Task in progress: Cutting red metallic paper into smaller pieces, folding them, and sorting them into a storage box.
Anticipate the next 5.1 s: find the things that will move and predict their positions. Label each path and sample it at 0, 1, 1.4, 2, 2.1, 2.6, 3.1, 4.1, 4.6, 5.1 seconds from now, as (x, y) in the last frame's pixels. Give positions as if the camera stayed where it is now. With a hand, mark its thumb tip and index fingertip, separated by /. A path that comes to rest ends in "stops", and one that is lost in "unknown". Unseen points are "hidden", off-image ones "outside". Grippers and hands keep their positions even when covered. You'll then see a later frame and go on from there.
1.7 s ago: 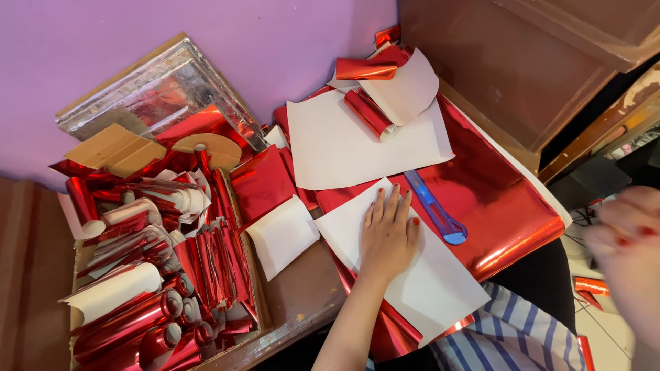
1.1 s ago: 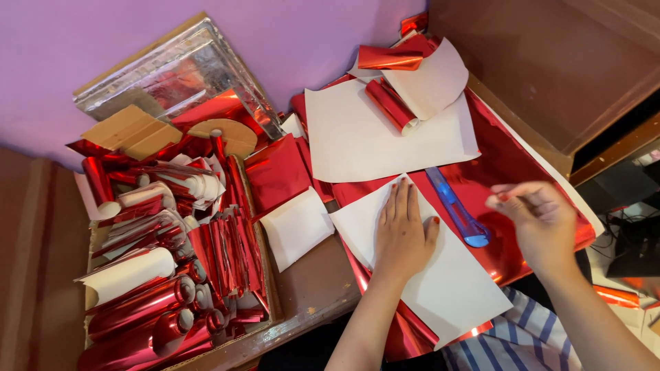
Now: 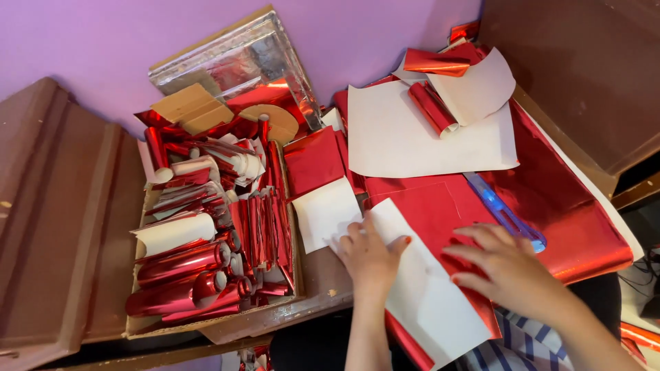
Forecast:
red foil sheet with white back: (425, 289) (409, 251) (450, 284) (427, 240) (429, 236) (427, 258) (459, 278) (420, 228) (417, 232) (424, 227)
left hand: (405, 238)/(367, 215) (366, 257)/(362, 231) (393, 268)/(399, 251) (378, 261)/(385, 249) (383, 265)/(389, 247) (389, 261)/(387, 245) (406, 273)/(411, 249) (380, 244)/(373, 224) (384, 248)/(375, 225) (398, 253)/(383, 234)
right hand: (457, 282)/(453, 252) (488, 286)/(466, 256) (499, 313)/(462, 303) (471, 246)/(468, 239) (470, 236)/(467, 227) (462, 251)/(459, 221) (474, 235)/(482, 247) (464, 245)/(469, 215) (473, 239)/(463, 230) (484, 218)/(502, 205)

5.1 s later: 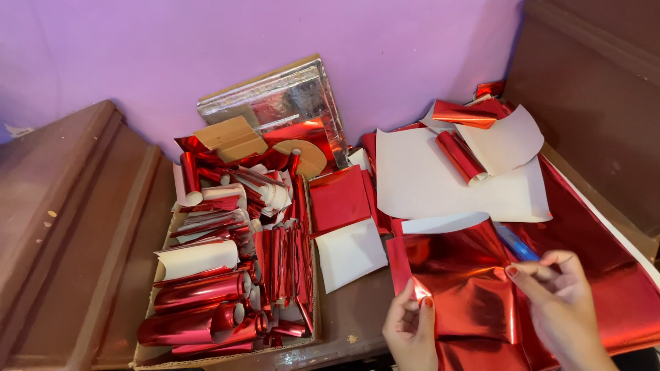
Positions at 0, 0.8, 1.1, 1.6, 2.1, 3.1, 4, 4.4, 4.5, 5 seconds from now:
red foil sheet with white back: (459, 280) hidden hidden hidden hidden (509, 252) (558, 205) stops
red foil sheet with white back: (456, 267) (456, 267) (456, 267) (456, 267) (456, 267) (456, 267) (464, 306) (454, 254) (479, 233) (473, 242)
left hand: (430, 305)/(415, 282) (486, 307)/(486, 307) (448, 302)/(446, 302) (436, 308)/(438, 305) (452, 328)/(452, 326) (428, 285)/(420, 266) (401, 285)/(399, 259) (413, 284)/(423, 269) (419, 283)/(422, 263) (426, 282)/(441, 281)
right hand: (522, 277)/(541, 265) (498, 306)/(505, 283) (524, 299)/(532, 278) (526, 309)/(515, 261) (496, 321)/(492, 306) (550, 245)/(539, 229) (502, 260)/(491, 249) (516, 262)/(506, 241) (514, 274)/(512, 244) (536, 245)/(611, 215)

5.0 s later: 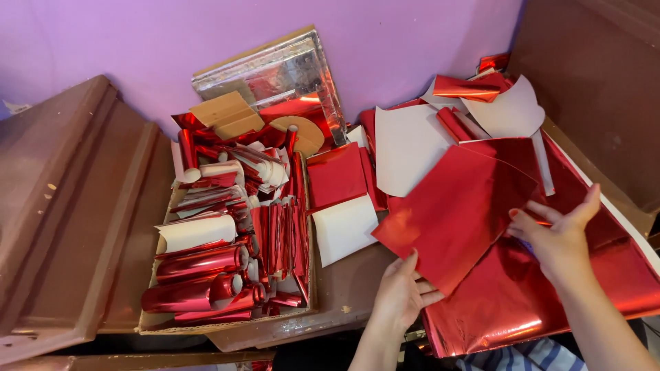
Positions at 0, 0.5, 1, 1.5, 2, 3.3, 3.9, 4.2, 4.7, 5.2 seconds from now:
red foil sheet with white back: (456, 214) (465, 229) (435, 228) (459, 263) (477, 244) (469, 257) (438, 244) (437, 240) stops
left hand: (412, 255)/(427, 255) (416, 274)/(425, 268) (414, 249)/(382, 221) (440, 264)/(408, 218) (434, 268)/(432, 240) (427, 265)/(426, 248) (409, 254)/(409, 240) stops
right hand: (521, 218)/(596, 187) (525, 221)/(563, 182) (479, 271)/(459, 254) (481, 266)/(488, 226) (496, 253)/(501, 237) (500, 270)/(497, 251) (488, 262)/(498, 249) (482, 265)/(479, 261) (476, 270)/(475, 242) (474, 274)/(477, 227)

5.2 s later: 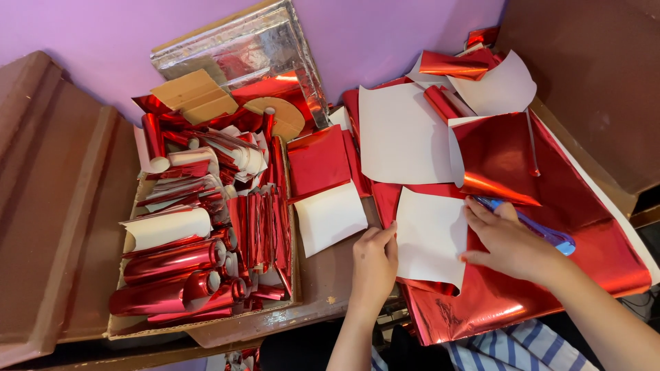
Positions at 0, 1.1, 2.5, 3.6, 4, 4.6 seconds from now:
blue utility knife: (532, 226) (504, 249) (485, 275) (490, 300) (483, 279) (492, 266)
red foil sheet with white back: (431, 239) (413, 227) (408, 220) (414, 240) stops
left hand: (393, 239)/(396, 226) (446, 245)/(437, 214) (446, 225)/(423, 195) (449, 248)/(429, 214) stops
right hand: (463, 259)/(466, 210) (517, 273)/(514, 234) (518, 309)/(509, 282) (512, 326)/(502, 300) (506, 313)/(496, 289) (531, 302)/(514, 279)

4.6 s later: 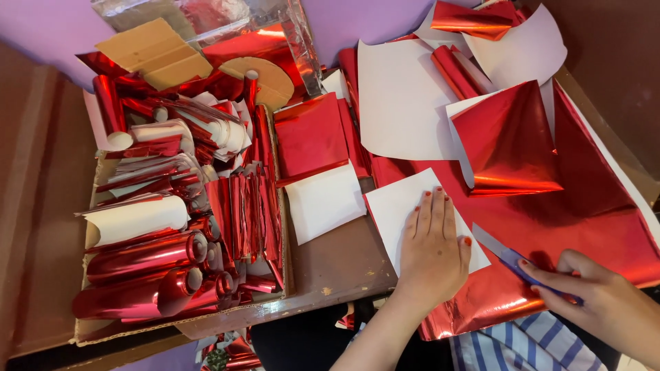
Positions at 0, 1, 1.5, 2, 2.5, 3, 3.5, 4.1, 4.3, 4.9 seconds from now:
blue utility knife: (519, 265) (533, 280) (514, 257) (492, 224) (476, 192) (510, 206) (518, 219) stops
red foil sheet with white back: (426, 227) (437, 225) (435, 224) (433, 223) (439, 229) (448, 241) (442, 229) (437, 225) (432, 225) (447, 242)
left hand: (466, 238)/(444, 201) (474, 239)/(464, 215) (471, 236)/(449, 200) (470, 236)/(448, 198) (475, 240)/(453, 201) (452, 235)/(445, 209) (403, 230)/(383, 207) (391, 229)/(388, 223) (387, 230)/(386, 223) (401, 234)/(400, 230)
right hand: (546, 294)/(529, 269) (551, 302)/(528, 274) (522, 279)/(508, 254) (501, 245)/(488, 222) (483, 209)/(476, 187) (485, 219)/(484, 189) (491, 218)/(486, 191) (493, 218)/(496, 188) (492, 219)/(483, 196) (483, 227)/(478, 205)

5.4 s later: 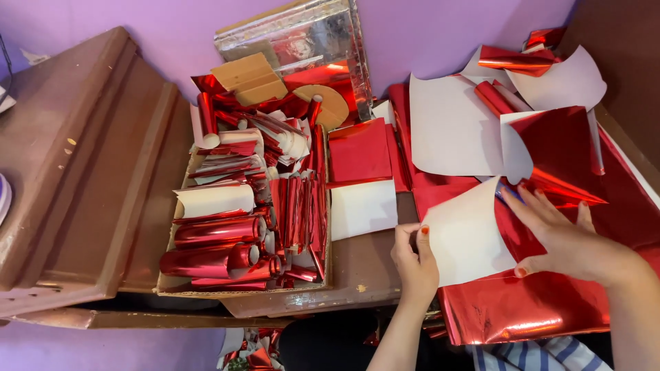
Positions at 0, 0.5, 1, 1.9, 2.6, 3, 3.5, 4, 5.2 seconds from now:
red foil sheet with white back: (466, 235) (461, 220) (422, 214) (457, 222) (462, 227) (460, 225) (456, 226) (436, 221) (469, 233)
left hand: (426, 230)/(425, 232) (438, 245)/(394, 210) (417, 234)/(408, 208) (437, 233)/(429, 212) (436, 235)/(433, 217) (433, 233)/(432, 219) (427, 233)/(427, 218) (413, 230)/(411, 215) (442, 233)/(447, 218)
right hand: (520, 272)/(505, 193) (490, 200)/(499, 199) (458, 250)/(439, 240) (465, 224)/(468, 206) (467, 226)/(468, 204) (465, 226)/(467, 202) (464, 228)/(466, 205) (468, 221)/(463, 219) (494, 243)/(495, 237)

